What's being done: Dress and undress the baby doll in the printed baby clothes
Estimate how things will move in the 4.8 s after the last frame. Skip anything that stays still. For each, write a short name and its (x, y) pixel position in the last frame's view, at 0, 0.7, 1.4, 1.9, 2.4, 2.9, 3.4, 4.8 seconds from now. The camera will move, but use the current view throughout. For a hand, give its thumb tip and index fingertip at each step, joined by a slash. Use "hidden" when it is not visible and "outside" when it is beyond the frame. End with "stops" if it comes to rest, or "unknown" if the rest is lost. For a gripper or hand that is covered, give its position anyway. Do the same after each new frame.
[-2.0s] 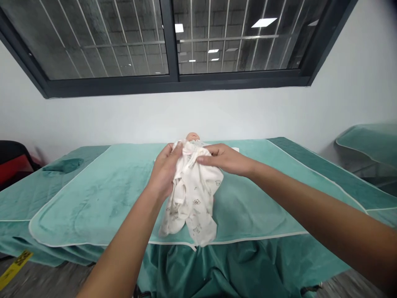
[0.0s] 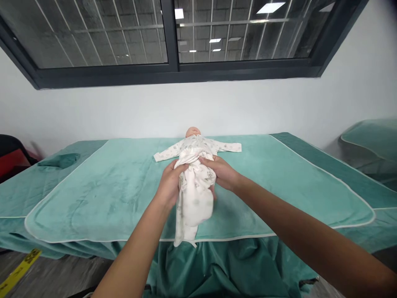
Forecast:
printed baby pants: (195, 190) (200, 201) (206, 205) (204, 194) (203, 185) (201, 180) (200, 176) (204, 170)
left hand: (192, 165)/(190, 160) (204, 182)/(202, 177) (219, 184)/(221, 184) (214, 175)/(212, 173) (211, 160)/(209, 161) (207, 158)/(205, 157) (201, 157)/(201, 159) (201, 149)/(201, 153)
right hand: (198, 160)/(193, 162) (210, 180)/(203, 179) (219, 184)/(212, 185) (221, 175)/(220, 178) (218, 161)/(217, 163) (215, 158)/(216, 161) (201, 152)/(205, 155) (207, 151)/(203, 151)

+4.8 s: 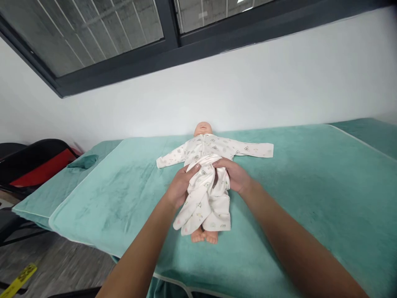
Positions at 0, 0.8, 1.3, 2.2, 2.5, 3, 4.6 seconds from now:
printed baby pants: (206, 196) (205, 200) (206, 208) (207, 232) (203, 222) (196, 211) (202, 206)
printed long-sleeved baby shirt: (210, 148) (210, 148) (210, 148) (210, 148) (210, 148) (210, 148) (229, 160)
left hand: (201, 165)/(205, 165) (205, 173)/(208, 174) (195, 192)/(196, 190) (181, 230)/(185, 237) (176, 214)/(179, 216) (178, 184)/(180, 185) (162, 180)/(160, 177)
right hand: (211, 167)/(206, 164) (205, 167)/(198, 166) (194, 194)/(191, 190) (200, 205)/(201, 207) (192, 213)/(195, 205) (194, 196)/(197, 199) (266, 155)/(272, 159)

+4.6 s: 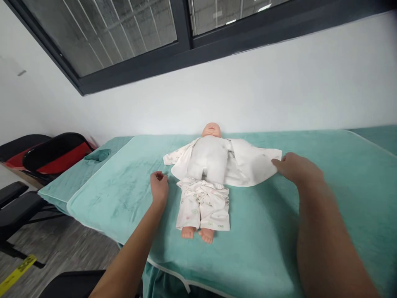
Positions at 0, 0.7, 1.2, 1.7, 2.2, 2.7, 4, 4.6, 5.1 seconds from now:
printed baby pants: (203, 204) (204, 203) (208, 204) (210, 205) (207, 205) (206, 204) (207, 200) (212, 199) (212, 198)
printed long-sleeved baby shirt: (234, 161) (231, 153) stops
left hand: (167, 175)/(165, 173) (182, 183)/(184, 182) (184, 187)/(184, 183) (183, 188)/(180, 187) (182, 184)/(177, 185) (184, 185)/(179, 186) (190, 160)/(194, 162) stops
right hand: (273, 158)/(279, 163) (217, 187)/(221, 186) (217, 173)/(215, 158) (212, 172)/(224, 151) (209, 175)/(221, 148) (209, 173)/(218, 147) (219, 178)/(222, 177) (224, 166)/(231, 168) (222, 161)/(221, 163)

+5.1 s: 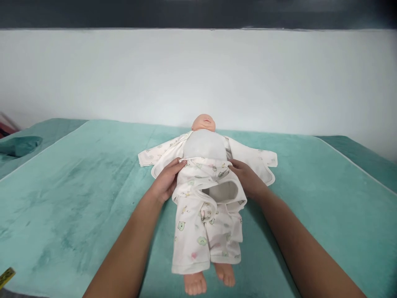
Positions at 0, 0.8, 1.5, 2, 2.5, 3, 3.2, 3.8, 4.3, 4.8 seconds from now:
printed baby pants: (208, 211) (209, 208) (211, 211) (211, 206) (210, 209) (211, 210) (210, 207) (211, 196) stops
left hand: (189, 162)/(188, 164) (190, 161)/(188, 162) (187, 160)/(185, 156) (191, 155)/(193, 150) (192, 161)/(191, 157) (193, 159)/(188, 162) (191, 153)/(185, 157) (189, 136)/(187, 139) (188, 136)/(190, 140) (186, 139)/(188, 136)
right hand: (224, 167)/(220, 167) (222, 171)/(217, 157) (228, 166)/(228, 156) (223, 170)/(229, 146) (228, 166)/(221, 145) (222, 168)/(222, 144) (222, 167)/(224, 140) (228, 147)/(220, 141) (221, 140)/(216, 138) (221, 139)/(222, 139)

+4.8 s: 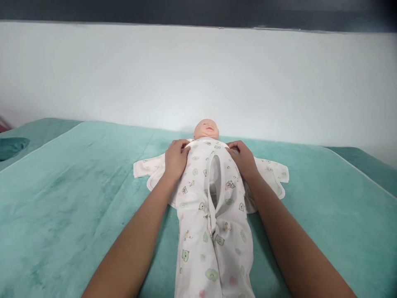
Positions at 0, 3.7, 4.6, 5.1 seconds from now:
printed baby pants: (213, 214) (221, 211) (215, 212) (212, 213)
left hand: (188, 148)/(191, 145) (191, 164)/(193, 159) (191, 164)/(191, 148) (193, 151)/(193, 146)
right hand: (227, 150)/(228, 149) (229, 173)/(226, 158) (229, 168)/(227, 153) (229, 158)/(224, 154)

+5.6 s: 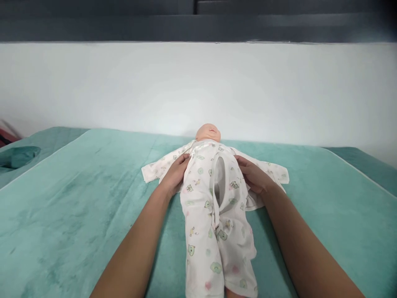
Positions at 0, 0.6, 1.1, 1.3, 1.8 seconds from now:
right hand: (231, 169)/(228, 161) (230, 170)/(232, 162) (232, 163)/(230, 160) (233, 158)/(229, 161) (225, 149)/(228, 152)

